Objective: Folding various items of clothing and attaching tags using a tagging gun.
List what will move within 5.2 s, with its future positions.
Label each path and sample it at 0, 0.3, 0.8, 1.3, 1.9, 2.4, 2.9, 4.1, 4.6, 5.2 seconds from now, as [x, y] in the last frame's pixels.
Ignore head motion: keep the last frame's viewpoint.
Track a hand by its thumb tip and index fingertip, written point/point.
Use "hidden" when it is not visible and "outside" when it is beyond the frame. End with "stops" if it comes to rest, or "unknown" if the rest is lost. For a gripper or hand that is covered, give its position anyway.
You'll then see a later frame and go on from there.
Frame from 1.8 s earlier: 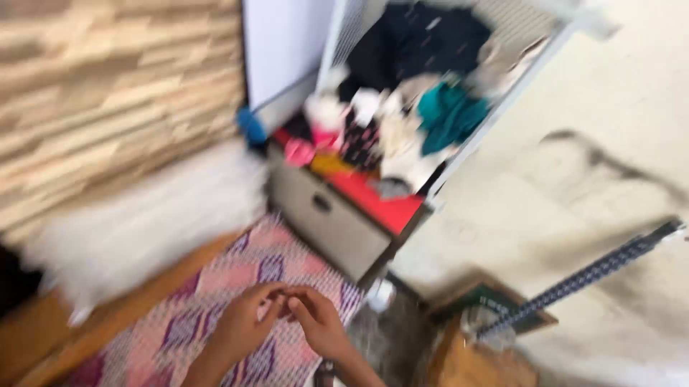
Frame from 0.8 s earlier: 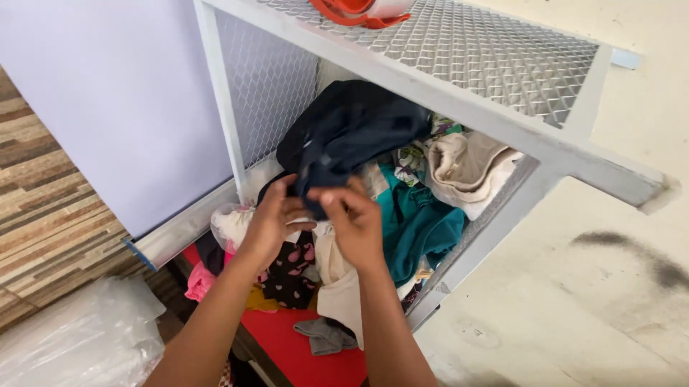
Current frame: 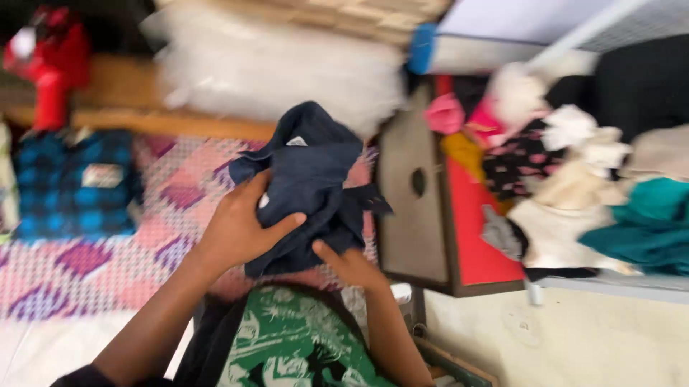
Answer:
navy button-up shirt: [307, 188] [261, 213] [249, 213] [249, 213] [249, 213] [249, 213] [249, 213] [288, 198] [263, 203] [249, 223]
small white sticker tag: [264, 200] [264, 200] [249, 222] [241, 222] [229, 224] [178, 87] [180, 91] hidden hidden hidden
left hand: [305, 214]/[279, 171] [231, 258]/[227, 228] [250, 242]/[247, 209] [251, 243]/[248, 208] [215, 245]/[217, 208] [202, 246]/[205, 207] [202, 242]/[207, 207] [253, 210]/[250, 190] [226, 231]/[215, 209] [213, 240]/[199, 239]
right hand: [321, 247]/[321, 240] [289, 247]/[292, 251] [255, 226]/[258, 218] [246, 226]/[244, 219] [230, 225]/[227, 224] [181, 90]/[185, 93] [185, 101]/[188, 89] [237, 247]/[238, 210] [315, 235]/[328, 193] [348, 246]/[349, 239]

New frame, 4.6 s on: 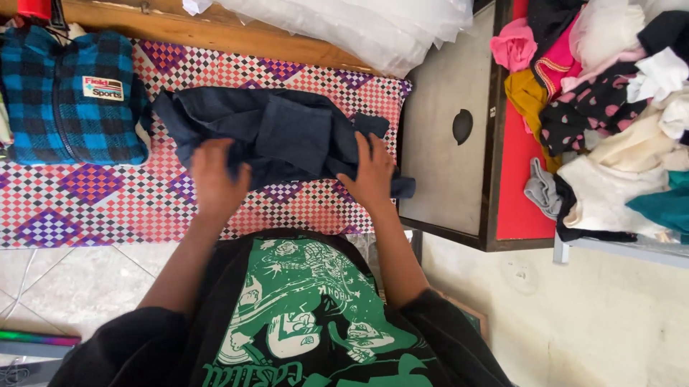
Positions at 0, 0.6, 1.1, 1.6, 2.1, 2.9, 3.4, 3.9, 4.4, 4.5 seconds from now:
navy button-up shirt: [280, 138] [261, 158] [269, 177] [276, 133] [261, 139] [276, 156] [272, 155] stops
left hand: [244, 167]/[232, 141] [227, 175]/[211, 173] [217, 183]/[204, 161] [222, 101]/[192, 62] [279, 162]/[262, 128] [261, 170]/[239, 128] [251, 165]/[231, 148] [261, 144]/[247, 111] [252, 235]/[262, 223] [240, 223]/[250, 219]
right hand: [340, 178]/[359, 133] [370, 191]/[371, 184] [365, 202]/[378, 173] [378, 110]/[408, 79] [334, 184]/[341, 168] [390, 164]/[386, 151] [371, 151]/[383, 136] [348, 153]/[366, 129] [339, 214]/[340, 211] [344, 216]/[346, 215]

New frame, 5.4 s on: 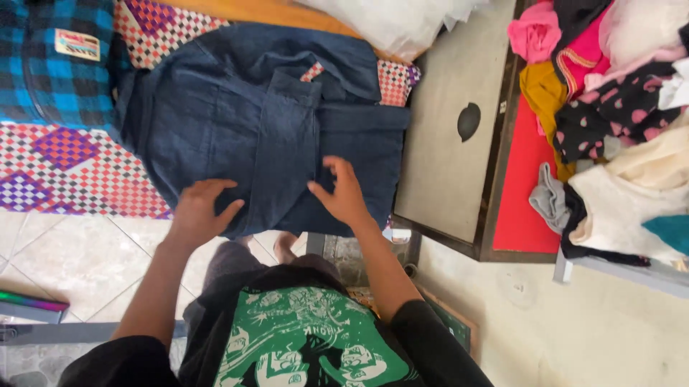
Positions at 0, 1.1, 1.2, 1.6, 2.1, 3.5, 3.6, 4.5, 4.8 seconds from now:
navy button-up shirt: [264, 134] [258, 129] [259, 126] [263, 126] [268, 118] [264, 143] [264, 141] [263, 143] [261, 150]
left hand: [241, 202]/[236, 185] [201, 173]/[205, 156] [225, 165]/[224, 139] [217, 82]/[196, 37] [191, 39]/[183, 35] [163, 106]/[170, 95] [155, 93]/[165, 87] [200, 123]/[210, 112] [199, 137]/[212, 111]
right hand: [309, 187]/[325, 163] [298, 191]/[306, 169] [300, 179]/[315, 158] [377, 126]/[375, 101] [384, 107]/[385, 101] [396, 164]/[392, 150] [395, 169]/[392, 150] [363, 181]/[360, 167] [338, 184]/[342, 148]

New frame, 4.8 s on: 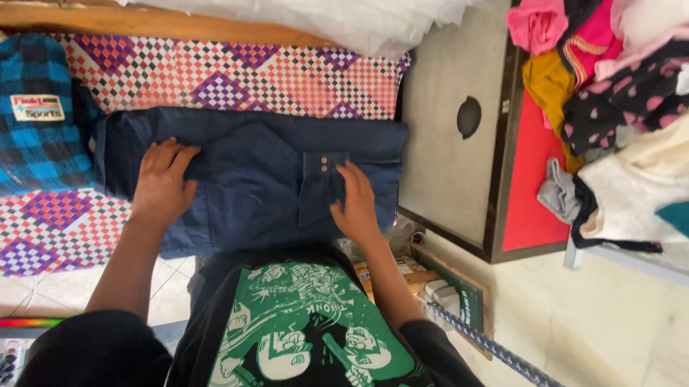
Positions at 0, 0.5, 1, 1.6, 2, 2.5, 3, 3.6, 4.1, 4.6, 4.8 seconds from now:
navy button-up shirt: [256, 181] [251, 184] [252, 190] [261, 183] [258, 178] [257, 174] [249, 159] [251, 157] [249, 154] [250, 159] [249, 148]
left hand: [190, 176]/[198, 149] [190, 173]/[210, 163] [177, 191]/[208, 189] [209, 144]/[200, 142] [193, 125]/[190, 121] [144, 101]/[146, 89] [141, 90]/[152, 81] [218, 114]/[205, 77] [217, 254]/[209, 227] [183, 241]/[184, 234] [166, 175]/[165, 168]
right hand: [340, 201]/[338, 167] [325, 254]/[312, 251] [311, 334]/[312, 333] [399, 152]/[404, 142] [405, 146]/[411, 134] [359, 134]/[374, 109] [369, 94]/[367, 91] [383, 110]/[405, 101] [362, 217]/[357, 203] [380, 212]/[379, 210] [396, 169]/[395, 170]

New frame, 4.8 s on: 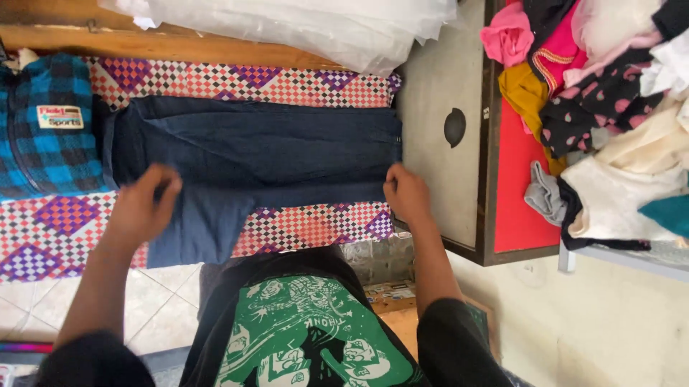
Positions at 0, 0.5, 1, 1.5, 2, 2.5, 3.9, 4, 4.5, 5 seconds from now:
left hand: [177, 185]/[176, 179] [185, 181]/[158, 150] [187, 198]/[160, 181] [217, 203]/[216, 213] [244, 211]/[232, 208] [197, 163]/[182, 146] [202, 171]/[203, 160] [201, 177]/[202, 171] [207, 166]/[209, 154] [198, 156]/[179, 157]
right hand: [392, 182]/[390, 183] [357, 173]/[352, 155] [333, 180]/[333, 169] [270, 195]/[266, 197] [328, 165]/[338, 159] [382, 169]/[400, 158] [372, 168]/[367, 152] [370, 172]/[368, 165] [383, 168]/[382, 162] [387, 159]/[388, 150]

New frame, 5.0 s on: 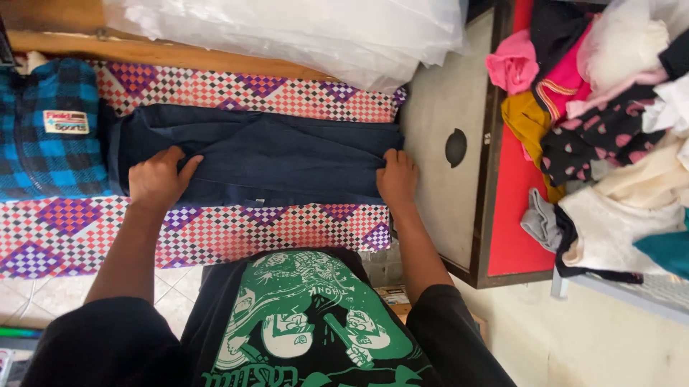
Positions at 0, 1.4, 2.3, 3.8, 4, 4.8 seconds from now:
left hand: [198, 160]/[180, 161] [301, 144]/[303, 131] [319, 182]/[322, 153] [344, 160]/[332, 136] [349, 144]/[335, 116] [375, 162]/[348, 152]
right hand: [387, 170]/[387, 162] [389, 168]/[390, 157] [379, 157]/[385, 162] [360, 180]/[365, 148] [333, 186]/[339, 157] [347, 171]/[353, 153]

